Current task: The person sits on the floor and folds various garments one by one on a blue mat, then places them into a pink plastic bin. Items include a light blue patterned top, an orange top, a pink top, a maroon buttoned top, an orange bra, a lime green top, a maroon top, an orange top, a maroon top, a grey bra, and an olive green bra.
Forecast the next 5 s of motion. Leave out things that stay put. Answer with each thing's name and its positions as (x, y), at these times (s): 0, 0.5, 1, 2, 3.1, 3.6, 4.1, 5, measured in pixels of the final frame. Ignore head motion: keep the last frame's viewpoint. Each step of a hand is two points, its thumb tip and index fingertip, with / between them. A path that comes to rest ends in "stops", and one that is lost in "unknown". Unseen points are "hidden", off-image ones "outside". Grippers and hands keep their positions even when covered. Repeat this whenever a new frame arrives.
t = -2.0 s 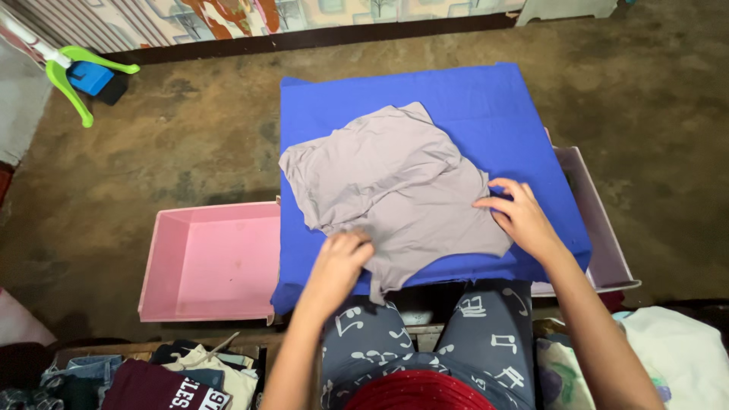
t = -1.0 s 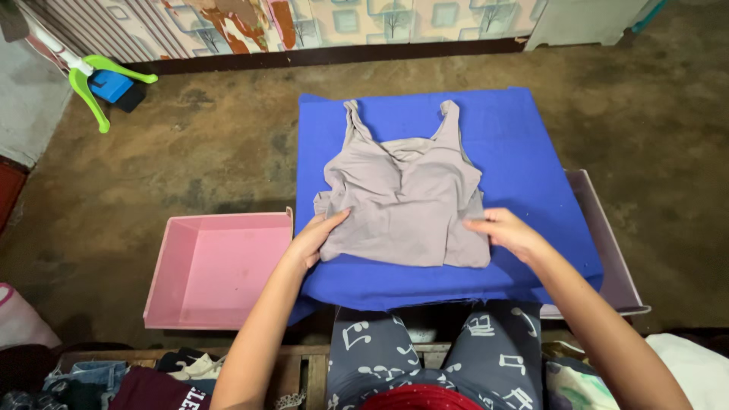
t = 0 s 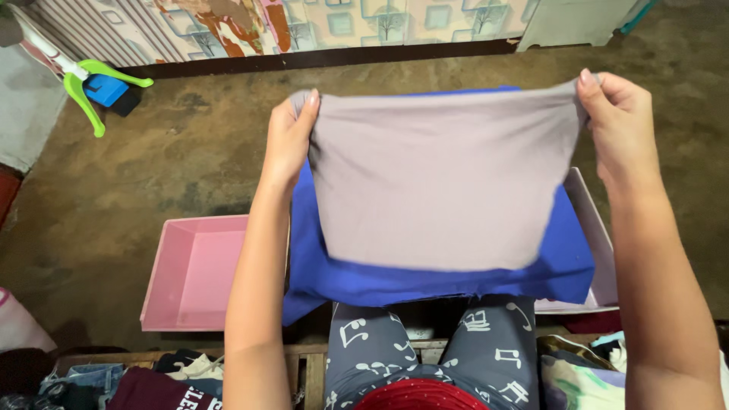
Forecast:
grey bra top: (439, 180) (419, 212) (420, 210) (423, 207) (422, 203) (394, 203) (371, 200) (364, 193)
left hand: (318, 89)/(327, 113) (336, 254)/(334, 251) (357, 187)/(339, 197) (422, 213)/(411, 181) (506, 207)/(481, 183) (452, 176)/(446, 168) (332, 176)/(325, 183) (341, 202)/(315, 202)
right hand: (580, 70)/(573, 96) (529, 249)/(528, 248) (475, 182)/(487, 188) (428, 203)/(439, 179) (495, 247)/(513, 247) (442, 241)/(452, 232) (393, 224)/(393, 217) (394, 161)/(402, 134)

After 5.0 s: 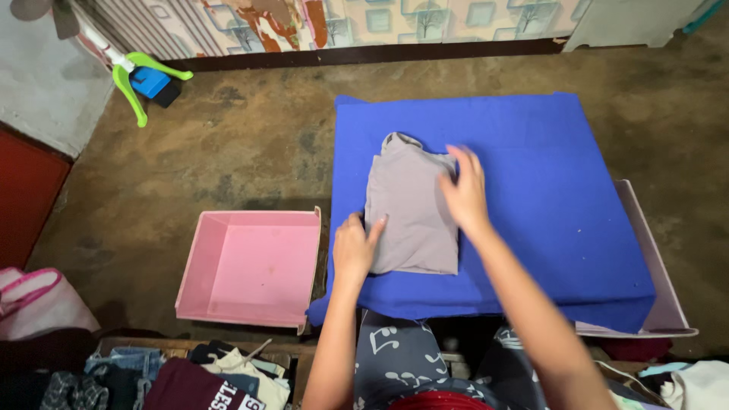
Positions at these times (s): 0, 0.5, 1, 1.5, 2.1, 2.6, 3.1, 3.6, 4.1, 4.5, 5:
grey bra top: (412, 211) (519, 230) outside outside outside outside hidden hidden hidden hidden hidden
olive green bra top: hidden hidden (609, 219) (609, 219) (609, 219) (609, 219) (609, 219) (609, 219) (609, 219) (616, 217) outside
left hand: (385, 217)/(358, 214) (485, 212)/(476, 191) outside outside outside (706, 351)/(725, 333) (682, 215)/(695, 203) (688, 214)/(693, 201) (691, 214)/(700, 197) (685, 216)/(696, 196) outside
right hand: (442, 176)/(452, 148) (543, 240)/(534, 221) outside outside outside outside (643, 253)/(645, 247) (614, 236)/(619, 226) (614, 232)/(619, 225) (623, 224)/(626, 216) outside

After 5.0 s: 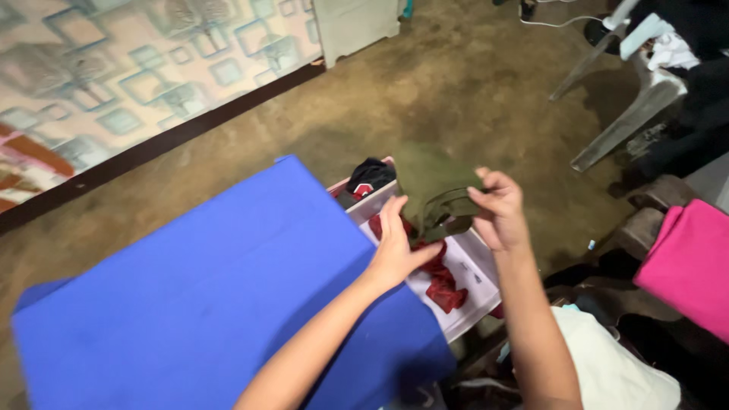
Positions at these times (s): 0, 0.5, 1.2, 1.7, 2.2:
olive green bra top: (436, 191) (334, 357) outside outside outside
left hand: (437, 244)/(403, 196) (205, 358)/(180, 330) outside outside outside
right hand: (475, 196)/(489, 191) (409, 333)/(414, 320) (353, 385)/(300, 343) (287, 376)/(282, 363) (276, 405)/(281, 398)

